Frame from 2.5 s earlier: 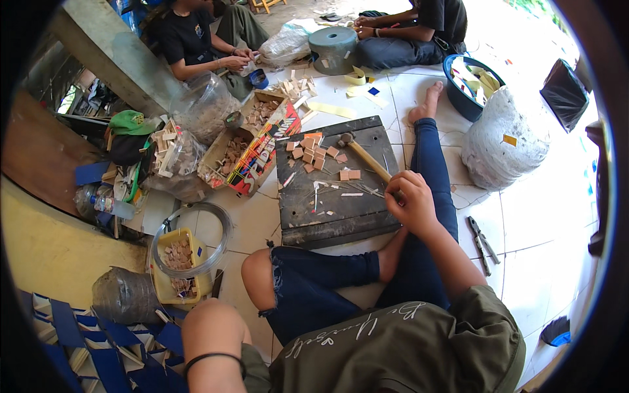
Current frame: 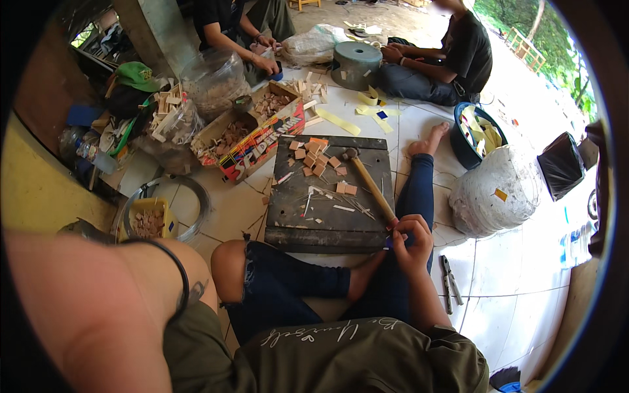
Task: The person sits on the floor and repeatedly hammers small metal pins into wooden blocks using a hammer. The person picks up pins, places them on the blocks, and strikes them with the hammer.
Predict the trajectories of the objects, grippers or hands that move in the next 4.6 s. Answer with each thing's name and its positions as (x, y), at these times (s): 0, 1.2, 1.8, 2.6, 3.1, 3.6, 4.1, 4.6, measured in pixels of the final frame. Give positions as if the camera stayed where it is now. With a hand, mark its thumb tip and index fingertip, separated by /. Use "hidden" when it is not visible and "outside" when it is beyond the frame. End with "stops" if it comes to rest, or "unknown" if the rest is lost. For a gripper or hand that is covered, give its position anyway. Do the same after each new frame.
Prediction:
thin metal pin: hidden (365, 218) (334, 225) (332, 225) (331, 226) (332, 221) (330, 223) hidden
right hand: (396, 232)/(398, 230) (367, 223)/(368, 218) (336, 223)/(338, 217) (335, 223)/(336, 217) (333, 223)/(334, 219) (336, 220)/(336, 216) (334, 227)/(334, 220) (395, 204)/(397, 191)

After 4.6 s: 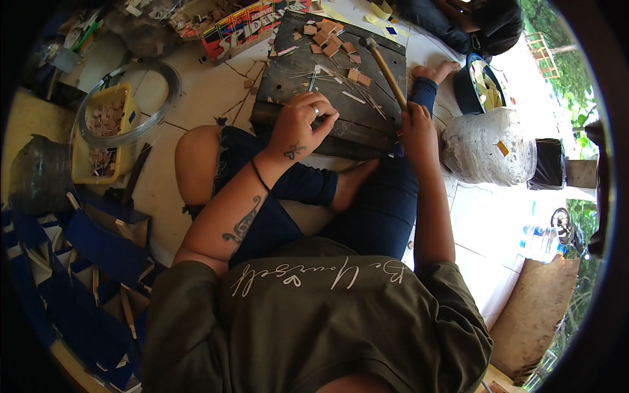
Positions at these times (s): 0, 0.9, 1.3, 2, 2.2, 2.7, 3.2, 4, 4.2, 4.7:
hammer with wooden handle: (392, 84) (387, 135) (408, 118) (401, 94) (401, 94) (401, 94) (401, 94) (401, 94) (399, 106) (401, 135)
left hand: (335, 116)/(331, 116) (333, 111)/(329, 113) (333, 113)/(330, 113) (344, 125)/(344, 120) (348, 125)/(345, 118) (348, 126)/(344, 126) (350, 120)/(349, 116) (343, 117)/(339, 114) stops
right hand: (404, 113)/(407, 101) (412, 190)/(411, 153) (420, 171)/(426, 139) (367, 123)/(374, 108) (355, 116)/(358, 109) (363, 112)/(355, 118) (362, 110)/(366, 110) (373, 112)/(378, 100) (405, 137)/(416, 121) (412, 194)/(413, 160)

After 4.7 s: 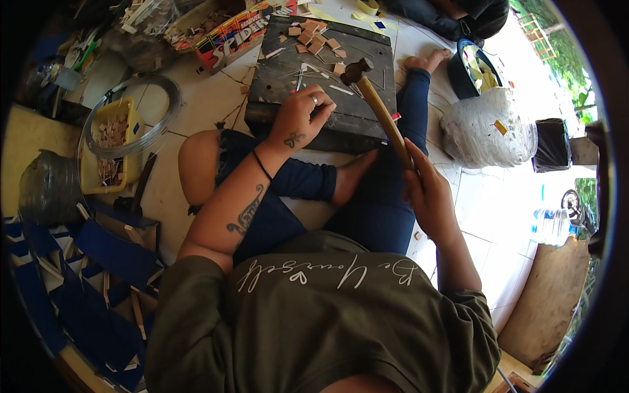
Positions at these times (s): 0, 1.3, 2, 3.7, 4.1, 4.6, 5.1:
hammer with wooden handle: (383, 116) (378, 122) (386, 75) (388, 83) stops
left hand: (331, 107)/(329, 107) (332, 108)/(327, 108) (211, 82)/(208, 81) (325, 109)/(323, 105) stops
right hand: (407, 177)/(405, 144) (407, 179)/(406, 144) (396, 108)/(400, 87) (345, 94)/(348, 90) (336, 97)/(340, 91) (334, 97)/(338, 92) unknown

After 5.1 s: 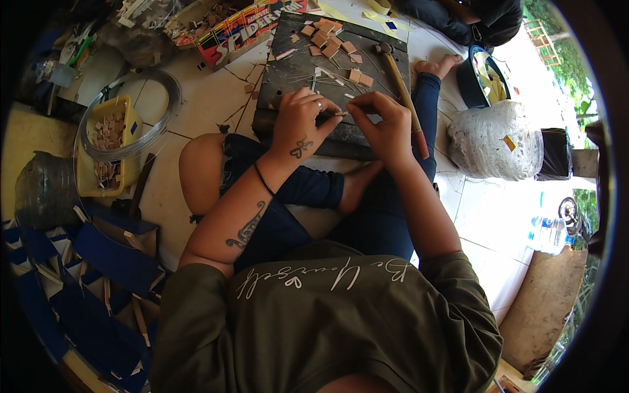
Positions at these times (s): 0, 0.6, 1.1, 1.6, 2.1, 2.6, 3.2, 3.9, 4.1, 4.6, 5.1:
thin metal pin: (347, 108) (347, 107) (343, 108) (425, 115) (433, 136) (433, 143) (366, 108) (351, 106) (350, 104) (347, 100) hidden
left hand: (337, 118)/(336, 114) (337, 119)/(336, 114) (342, 117)/(338, 113) (346, 190)/(348, 177) (336, 168)/(338, 164) (337, 173)/(338, 170) (338, 112)/(344, 100) (342, 118)/(340, 112) (342, 117)/(340, 112) (349, 108)/(343, 106) (350, 109)/(343, 110)

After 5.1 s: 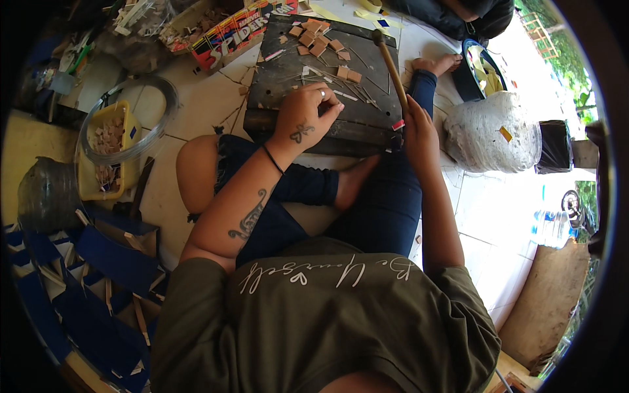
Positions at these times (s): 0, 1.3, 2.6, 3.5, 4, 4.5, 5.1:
hammer with wooden handle: (396, 81) (379, 127) (396, 91) (386, 76) stops
small wooden block: hidden hidden hidden hidden (306, 42) (339, 103) (341, 103)
thin metal pin: hidden hidden hidden hidden (387, 105) (357, 96) (345, 98)
left hand: (339, 105)/(332, 106) (338, 103)/(331, 104) (312, 89)/(309, 88) (212, 59)/(207, 44) (313, 46)/(308, 43) (341, 108)/(334, 101) (340, 109)/(334, 103)
right hand: (405, 116)/(407, 96) (409, 184)/(407, 147) (406, 125)/(410, 102) (373, 96)/(377, 96) (390, 101)/(390, 100) (361, 94)/(364, 88) (348, 96)/(353, 93)

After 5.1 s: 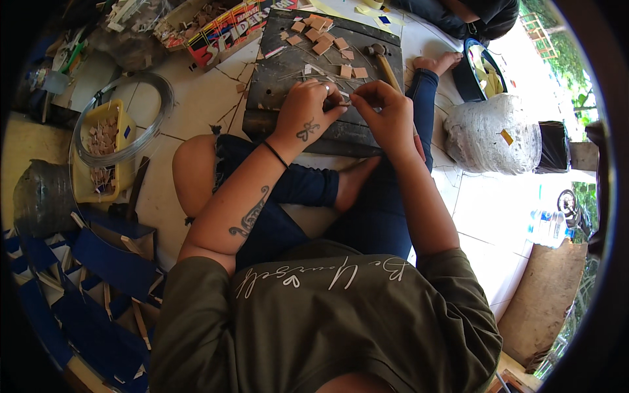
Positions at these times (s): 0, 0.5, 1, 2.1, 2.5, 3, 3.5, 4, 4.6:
hammer with wooden handle: (392, 81) (392, 81) (397, 88) (391, 131) (408, 121) (393, 122) (401, 84) (392, 72) (392, 72)
left hand: (343, 110)/(336, 104) (347, 104)/(343, 98) (348, 103)/(341, 102) (346, 104)/(340, 102) (346, 104)/(341, 102) (347, 103)/(340, 102) (243, 74)/(239, 73) (115, 99)/(104, 89) (301, 32)/(298, 24)
right hand: (352, 97)/(357, 93) (350, 97)/(357, 91) (410, 123)/(412, 106) (417, 185)/(418, 147) (422, 185)/(425, 147) (421, 183)/(421, 145) (409, 119)/(412, 96) (373, 103)/(381, 99) (385, 83)/(385, 86)

